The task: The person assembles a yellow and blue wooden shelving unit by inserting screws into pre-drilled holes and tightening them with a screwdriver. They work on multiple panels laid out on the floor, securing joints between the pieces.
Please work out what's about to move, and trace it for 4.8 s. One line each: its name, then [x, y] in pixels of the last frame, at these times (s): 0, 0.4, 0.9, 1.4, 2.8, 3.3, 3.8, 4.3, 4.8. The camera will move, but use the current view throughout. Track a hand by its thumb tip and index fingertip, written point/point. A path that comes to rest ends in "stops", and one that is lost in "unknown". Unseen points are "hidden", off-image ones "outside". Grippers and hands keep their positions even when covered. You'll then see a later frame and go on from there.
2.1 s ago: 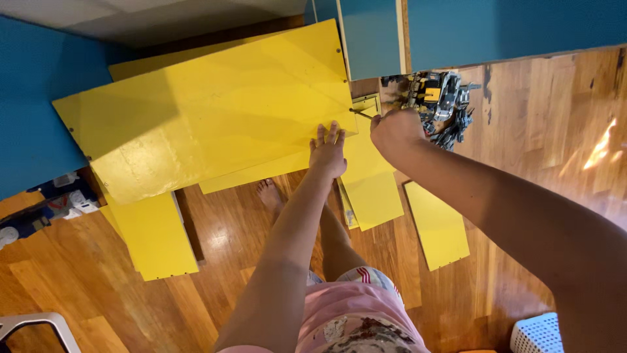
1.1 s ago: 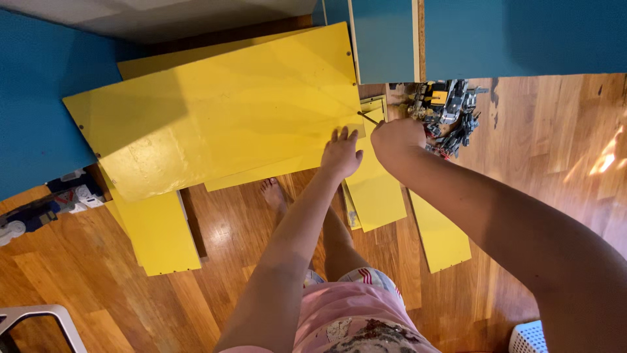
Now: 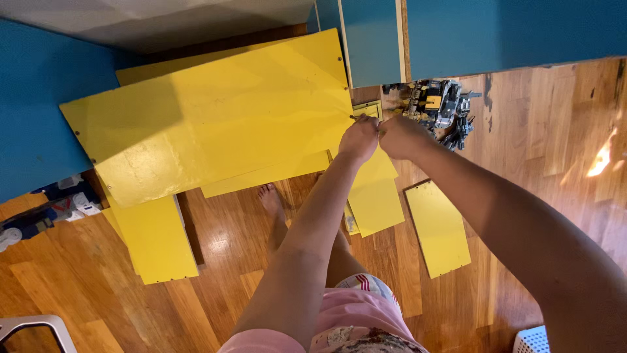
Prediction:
green-handled screwdriver: [378, 127] [376, 127] [380, 112] [380, 121] [380, 125] [375, 130] [386, 133] [384, 122] [373, 121]
left hand: [375, 129]/[376, 128] [375, 129]/[375, 128] [386, 127]/[384, 117] [387, 128]/[386, 121] [387, 128]/[386, 121] [387, 139]/[390, 132] [382, 131]/[388, 125] [380, 128]/[385, 121] [385, 133]/[384, 121]
right hand: [383, 138]/[380, 135] [393, 153]/[392, 149] [383, 118]/[390, 119] [387, 129]/[390, 127] [389, 136]/[388, 124] [387, 157]/[386, 141] [390, 134]/[389, 141] [390, 127]/[389, 123] [388, 148]/[387, 131]

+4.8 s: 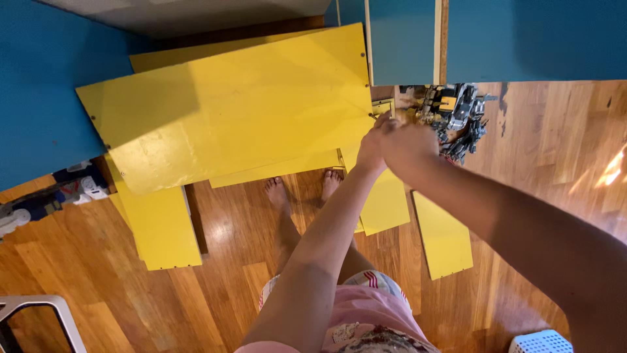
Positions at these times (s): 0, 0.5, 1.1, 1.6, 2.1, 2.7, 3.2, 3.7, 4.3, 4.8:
green-handled screwdriver: [388, 124] [398, 117] [388, 122] [389, 129] [394, 134] [398, 138] [398, 140] [395, 138] [398, 135] [386, 133]
left hand: [399, 136]/[399, 124] [404, 136]/[402, 121] [401, 139]/[398, 120] [403, 142]/[406, 136] [395, 135]/[400, 128] [395, 139]/[404, 127] [396, 140]/[403, 128] [397, 139]/[403, 130] [394, 133]/[400, 127] [392, 139]/[396, 130]
right hand: [403, 153]/[403, 136] [403, 119]/[415, 118] [402, 131]/[404, 127] [405, 150]/[404, 135] [403, 146]/[410, 144] [405, 145]/[404, 137] [407, 147]/[403, 140] [411, 159]/[405, 143] [402, 138]/[404, 134] [395, 160]/[394, 139]

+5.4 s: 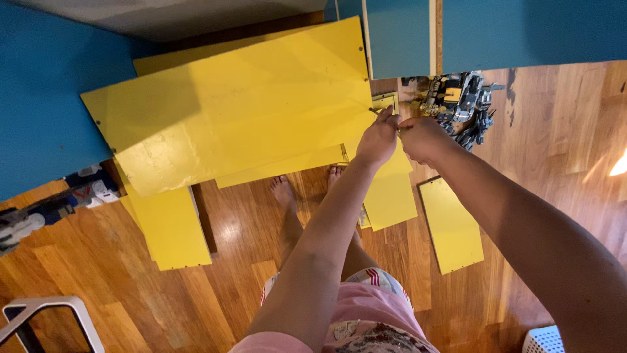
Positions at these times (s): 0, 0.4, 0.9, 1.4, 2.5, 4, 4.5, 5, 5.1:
right hand: [404, 133]/[396, 130] [403, 154]/[405, 151] [398, 134]/[398, 141] [395, 155]/[399, 143] [402, 138]/[403, 146] [402, 149]/[404, 131] [413, 149]/[411, 137] [409, 140]/[408, 132] [410, 142]/[406, 131]

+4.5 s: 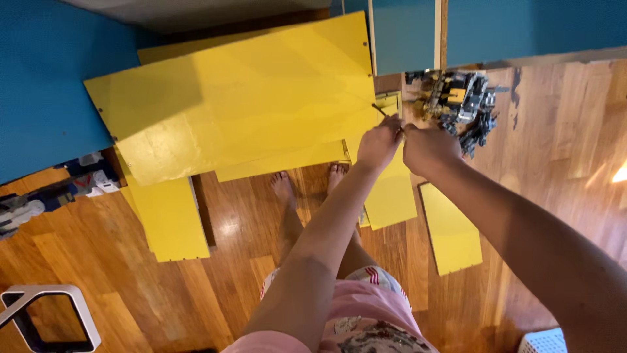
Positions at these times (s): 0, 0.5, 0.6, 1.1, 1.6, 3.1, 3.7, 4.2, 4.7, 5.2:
green-handled screwdriver: [399, 127] [398, 128] [399, 128] [397, 129] [398, 128] [391, 115] [386, 125] [397, 124] [412, 128] [397, 128]
right hand: [416, 151]/[414, 140] [412, 142]/[411, 134] [413, 144]/[409, 133] [411, 143]/[409, 135] [411, 142]/[410, 136] [407, 130]/[410, 131] [396, 138]/[398, 122] [413, 111]/[414, 134] [437, 121]/[425, 127] [414, 121]/[408, 129]

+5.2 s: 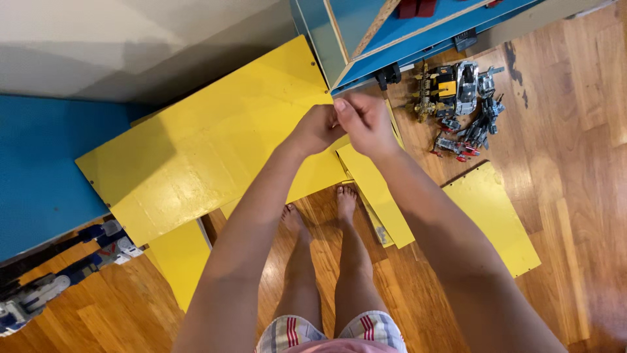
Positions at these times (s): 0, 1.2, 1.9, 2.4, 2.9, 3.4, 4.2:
left hand: [351, 129]/[350, 121] [351, 122]/[353, 115] [348, 125]/[346, 113] [347, 124]/[347, 116] [348, 127]/[349, 114] [339, 119]/[338, 112] [351, 119]/[352, 108]
right hand: [342, 105]/[345, 115] [361, 91]/[355, 113] [341, 100]/[338, 107] [336, 88]/[344, 111] [342, 91]/[351, 117] [326, 119]/[339, 106] [339, 112]/[360, 101]

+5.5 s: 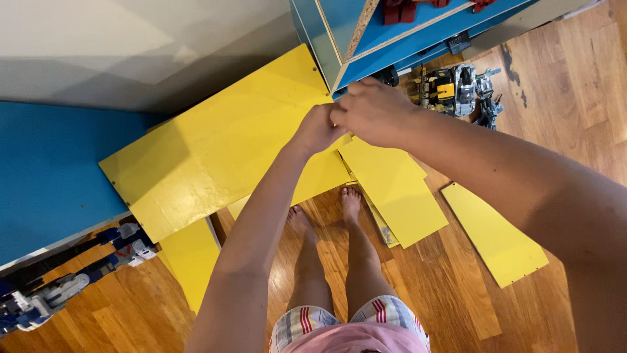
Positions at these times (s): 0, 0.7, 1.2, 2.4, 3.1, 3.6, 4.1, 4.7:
green-handled screwdriver: hidden [343, 117] hidden hidden hidden hidden [345, 115] [354, 110]
left hand: [350, 126]/[347, 116] [354, 127]/[352, 109] [352, 123]/[349, 110] [351, 133]/[353, 115] [352, 128]/[352, 116] [364, 131]/[358, 118] [348, 110]/[354, 102] [358, 115]/[356, 113]
right hand: [356, 126]/[346, 116] [348, 124]/[351, 110] [346, 124]/[352, 107] [361, 129]/[353, 120] [359, 132]/[346, 112] [362, 128]/[356, 114] [342, 112]/[360, 96] [354, 97]/[376, 101]

